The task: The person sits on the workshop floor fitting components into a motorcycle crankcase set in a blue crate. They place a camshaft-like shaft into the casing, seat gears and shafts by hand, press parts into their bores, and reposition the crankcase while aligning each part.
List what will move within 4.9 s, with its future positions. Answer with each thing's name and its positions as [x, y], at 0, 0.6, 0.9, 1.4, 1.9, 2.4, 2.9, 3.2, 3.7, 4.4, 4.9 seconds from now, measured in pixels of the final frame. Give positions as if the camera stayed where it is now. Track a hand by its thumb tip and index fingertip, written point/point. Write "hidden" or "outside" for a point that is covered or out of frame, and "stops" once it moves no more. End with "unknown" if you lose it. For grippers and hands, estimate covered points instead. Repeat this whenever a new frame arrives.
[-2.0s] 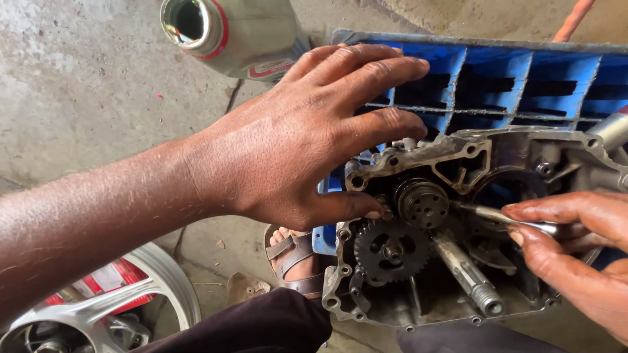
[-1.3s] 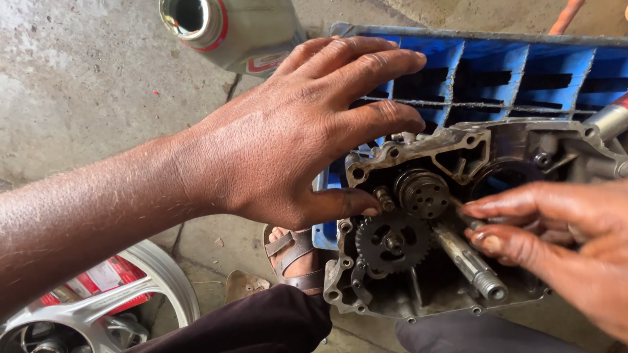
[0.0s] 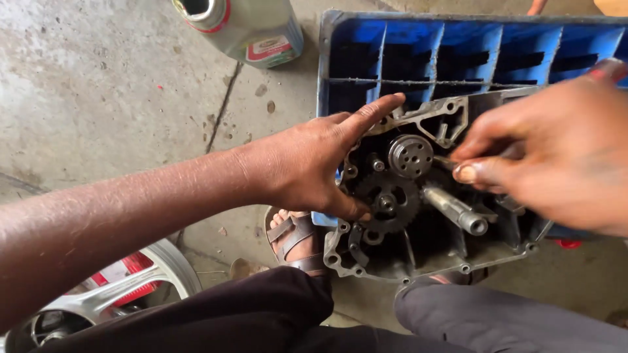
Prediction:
open aluminium crankcase half with gears: [459, 186] [459, 186] [459, 186] [459, 186] [459, 186] [459, 186] [459, 186] [492, 220] [498, 215] [483, 216] [472, 223]
short steel pin: [448, 164] [442, 175] [461, 188] [450, 165] [439, 169] [434, 182] [439, 173] [489, 202] hidden hidden hidden
left hand: [361, 226]/[399, 95] [362, 232]/[394, 93] [371, 237]/[409, 100] [366, 228]/[403, 89] [361, 228]/[396, 91] [361, 242]/[395, 98] [371, 246]/[400, 97] [459, 195]/[491, 166] [481, 200]/[502, 186] [466, 216]/[494, 200] [463, 220]/[495, 204]
right hand: [463, 175]/[458, 167] [458, 173]/[452, 169] [469, 208]/[456, 181] [457, 180]/[445, 169] [449, 172]/[442, 166] [445, 193]/[446, 185] [449, 173]/[432, 163] outside/[589, 83] outside/[619, 119] [565, 175]/[563, 160] [548, 184]/[555, 168]

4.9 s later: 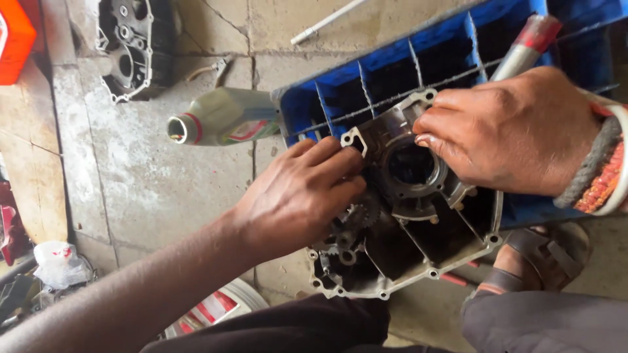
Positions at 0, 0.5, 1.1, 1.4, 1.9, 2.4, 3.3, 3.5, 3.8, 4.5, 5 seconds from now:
open aluminium crankcase half with gears: [404, 201] [407, 207] [405, 207] [407, 210] [404, 199] [425, 198] stops
left hand: [342, 206]/[359, 185] [337, 210]/[360, 195] [339, 205]/[334, 202] [343, 209]/[342, 201] [355, 211]/[354, 193] [344, 232]/[345, 171] [340, 244]/[387, 170] [340, 236]/[369, 173] [343, 237]/[365, 183] [348, 240]/[377, 168] [344, 241]/[375, 180]
right hand: [431, 145]/[434, 128] [426, 145]/[428, 131] [415, 163]/[416, 143] [383, 189]/[378, 171] [380, 204]/[382, 192] [351, 202]/[375, 180] [364, 199]/[360, 189] [375, 196]/[370, 185] [375, 196]/[367, 184] [378, 193]/[380, 181] [372, 207]/[389, 189]

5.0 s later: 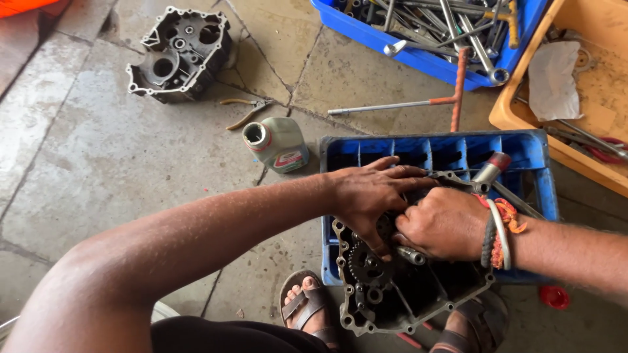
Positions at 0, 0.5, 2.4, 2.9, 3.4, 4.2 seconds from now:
red-tipped metal mallet: [492, 169] [492, 169] [492, 175] [487, 225] [481, 273] [462, 248]
left hand: [378, 262]/[405, 221] [381, 262]/[412, 224] [362, 257]/[408, 203] [353, 263]/[411, 212] [351, 268]/[403, 213] [364, 270]/[399, 181]
right hand: [400, 241]/[414, 230] [401, 241]/[417, 230] [523, 285]/[508, 249] unknown

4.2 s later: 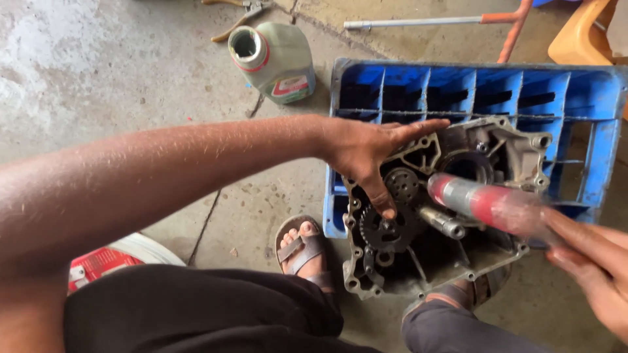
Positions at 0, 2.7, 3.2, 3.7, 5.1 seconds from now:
open aluminium crankcase half with gears: [444, 211] [435, 181] [433, 175] [440, 182] [433, 159]
splined steel shaft: [442, 222] [442, 222] [442, 222] [442, 222] [418, 164]
left hand: [383, 220]/[443, 117] [451, 181]/[437, 161] [453, 178]/[423, 164] [387, 166]/[403, 123] [381, 143]/[386, 123]

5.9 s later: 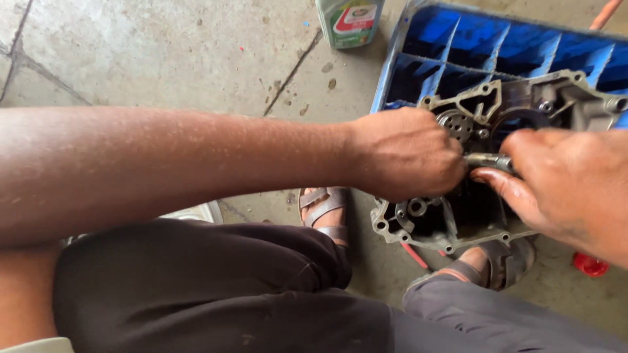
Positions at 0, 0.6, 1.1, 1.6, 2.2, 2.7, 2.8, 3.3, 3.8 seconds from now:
open aluminium crankcase half with gears: [486, 162] [481, 166] [480, 160] [469, 164] [465, 179] [505, 161] [509, 135] [563, 101] [620, 110]
red-handled pliers: [416, 256] [416, 256] [416, 256] [416, 256] [416, 256] [416, 256] [416, 256] [416, 256] [409, 230]
splined steel shaft: [488, 161] [485, 164] [483, 163] [472, 164] [473, 175] [564, 154] [594, 114] outside outside
left hand: [428, 177]/[427, 171] [422, 143]/[407, 136] [415, 147]/[407, 134] [412, 140]/[399, 128] [455, 114]/[440, 94] [437, 88]/[406, 114] [459, 57]/[425, 93] outside/[483, 9] outside
right hand: [484, 185]/[512, 166] [483, 184]/[528, 179] [480, 189]/[524, 173] [481, 189]/[515, 173] [465, 186]/[518, 193] [491, 147]/[559, 164] [513, 118]/[582, 130] [559, 174]/[569, 160] [423, 248]/[421, 208]

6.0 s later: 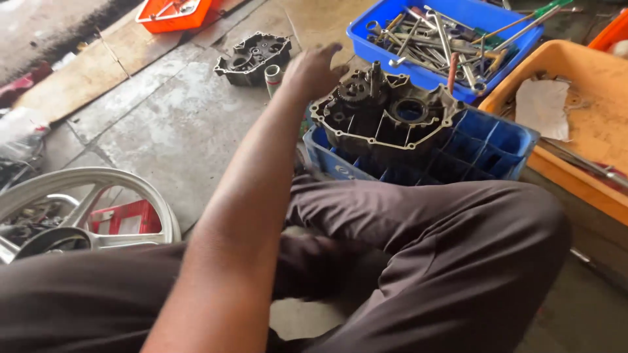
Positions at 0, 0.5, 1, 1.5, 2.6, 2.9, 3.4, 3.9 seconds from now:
open aluminium crankcase half with gears: [385, 110] [386, 100] [392, 113] [402, 106] [401, 125] [403, 121] [388, 117] [396, 118]
splined steel shaft: [376, 80] [376, 80] [376, 80] [391, 64] [387, 68] stops
left hand: [350, 66]/[337, 46] [378, 60]/[368, 53] [390, 66]/[380, 66] [374, 97]/[370, 59] [397, 80]/[413, 65] [393, 83]/[399, 67] [365, 77]/[393, 60] [373, 76]/[396, 63]

